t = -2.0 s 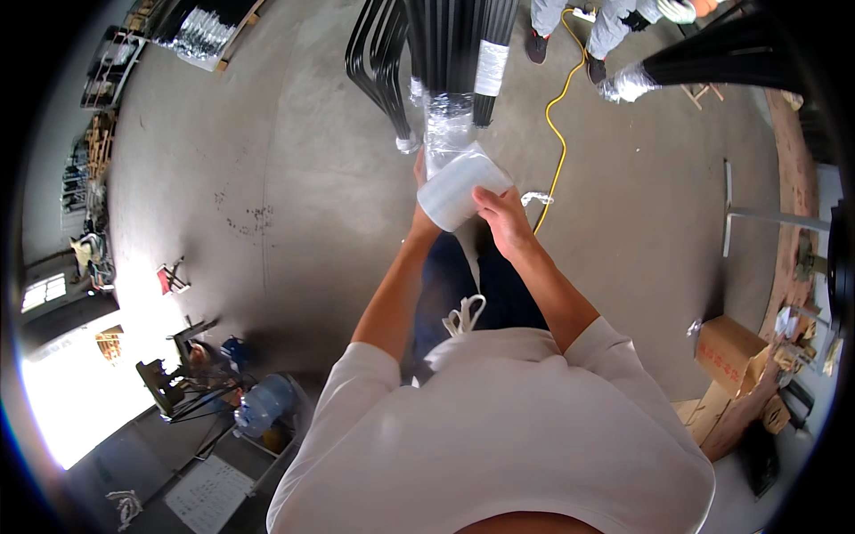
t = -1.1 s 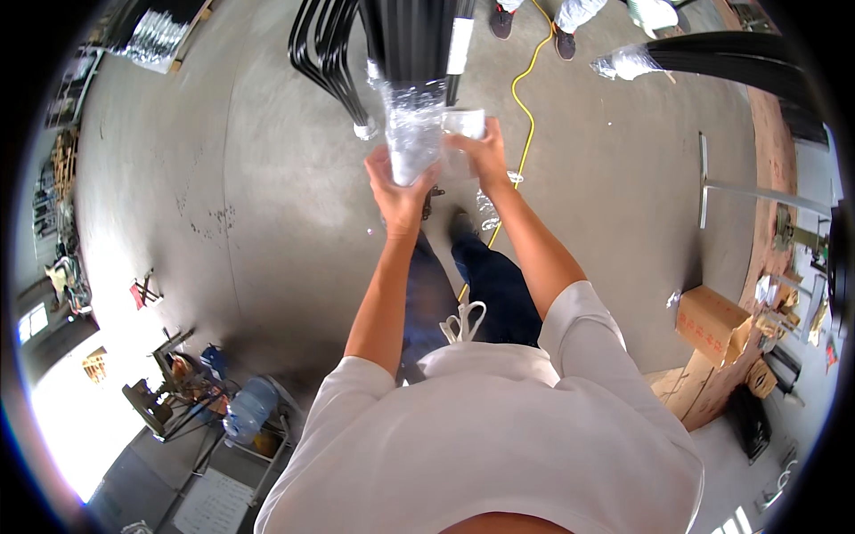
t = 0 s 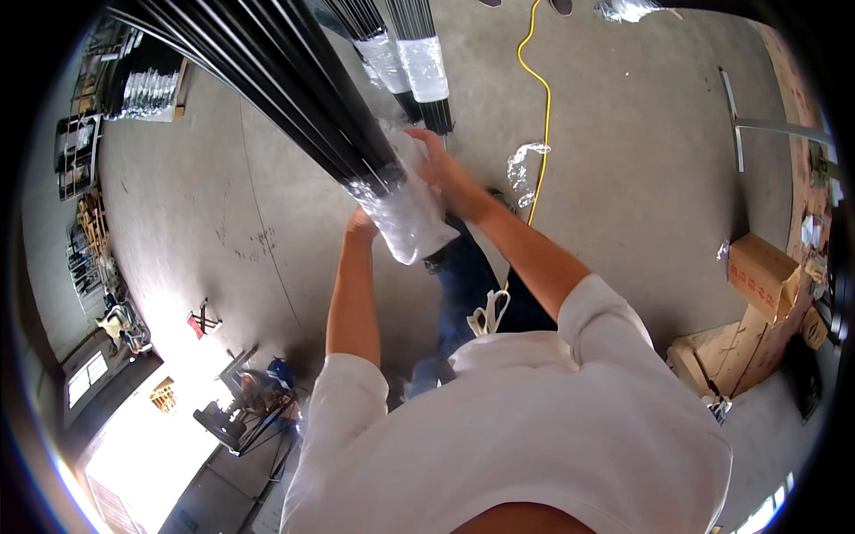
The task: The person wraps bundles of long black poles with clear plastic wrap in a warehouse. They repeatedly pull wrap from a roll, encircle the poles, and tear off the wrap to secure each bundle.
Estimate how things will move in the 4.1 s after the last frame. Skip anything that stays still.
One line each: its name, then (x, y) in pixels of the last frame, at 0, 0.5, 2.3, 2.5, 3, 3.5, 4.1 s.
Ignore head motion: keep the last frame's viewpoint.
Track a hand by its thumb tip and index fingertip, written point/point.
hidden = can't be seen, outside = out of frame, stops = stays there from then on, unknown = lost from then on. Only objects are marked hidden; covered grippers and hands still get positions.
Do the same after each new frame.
roll of clear plastic wrap: (409, 150) (373, 232) (452, 173) (429, 189) (383, 221) (432, 301) (474, 315)
left hand: (379, 180)/(397, 174) (355, 239)/(363, 219) (459, 247)/(427, 197) (423, 236)/(379, 186) (421, 245)/(387, 213) (443, 335)/(419, 280) (401, 232)/(400, 189)
right hand: (419, 174)/(403, 136) (406, 209)/(405, 152) (467, 189)/(446, 154) (388, 221)/(362, 209) (396, 199)/(376, 194) (460, 334)/(446, 288) (457, 341)/(484, 290)

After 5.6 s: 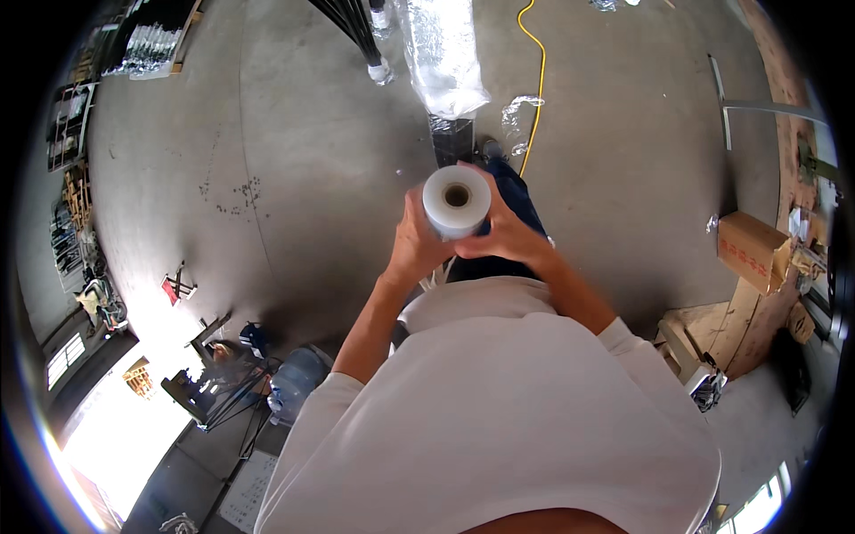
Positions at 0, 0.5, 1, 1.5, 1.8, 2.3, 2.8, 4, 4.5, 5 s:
roll of clear plastic wrap: (457, 202) (505, 200) (378, 142) (390, 182) (441, 229) (492, 243) (468, 123) (428, 225) (468, 235) (465, 242)
left hand: (471, 234)/(433, 184) (463, 128)/(453, 98) (434, 151)/(421, 117) (418, 198)/(384, 171) (463, 254)/(423, 211) (457, 181)/(435, 137) (485, 164)/(481, 131) (441, 248)/(420, 209) (485, 270)/(458, 225) (461, 270)/(468, 205)
right hand: (457, 248)/(463, 169) (493, 224)/(513, 170) (407, 125)/(392, 119) (421, 139)/(399, 144) (492, 191)/(478, 177) (483, 267)/(504, 202) (487, 132)/(485, 119) (428, 177)/(374, 166) (508, 227)/(496, 186) (460, 268)/(464, 192)

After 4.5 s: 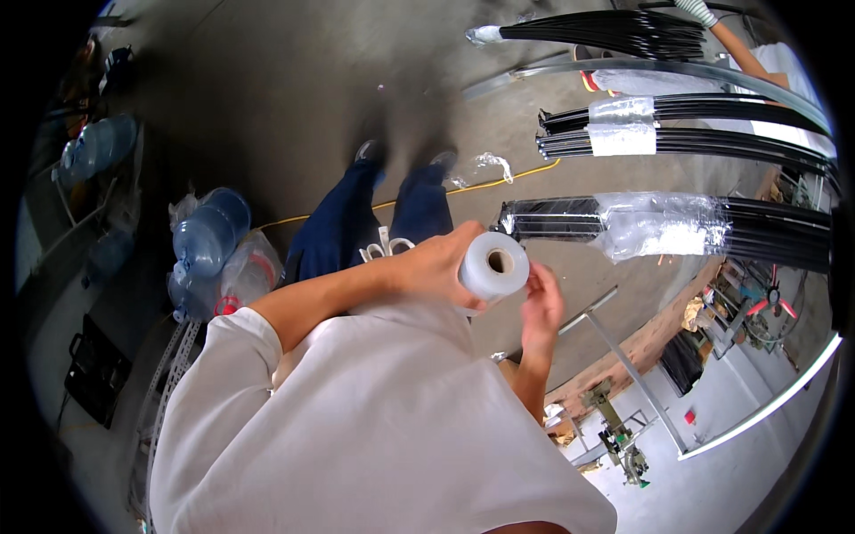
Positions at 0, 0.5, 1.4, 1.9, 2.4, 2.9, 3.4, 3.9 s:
roll of clear plastic wrap: (492, 267) (488, 271) (471, 247) (477, 244) (454, 258) (481, 272) (456, 175) hidden
left hand: (480, 305)/(484, 245) (450, 277)/(503, 242) (521, 262)/(535, 210) (525, 253)/(530, 206) (513, 226)/(522, 186) (476, 212)/(524, 173) (455, 216)/(447, 142) (468, 120)/(505, 103)
right hand: (525, 299)/(533, 260) (471, 286)/(524, 243) (485, 189)/(463, 172) (516, 237)/(483, 217) (474, 286)/(479, 247) (495, 297)/(506, 240) (527, 129)/(508, 122) (523, 123)/(520, 115)

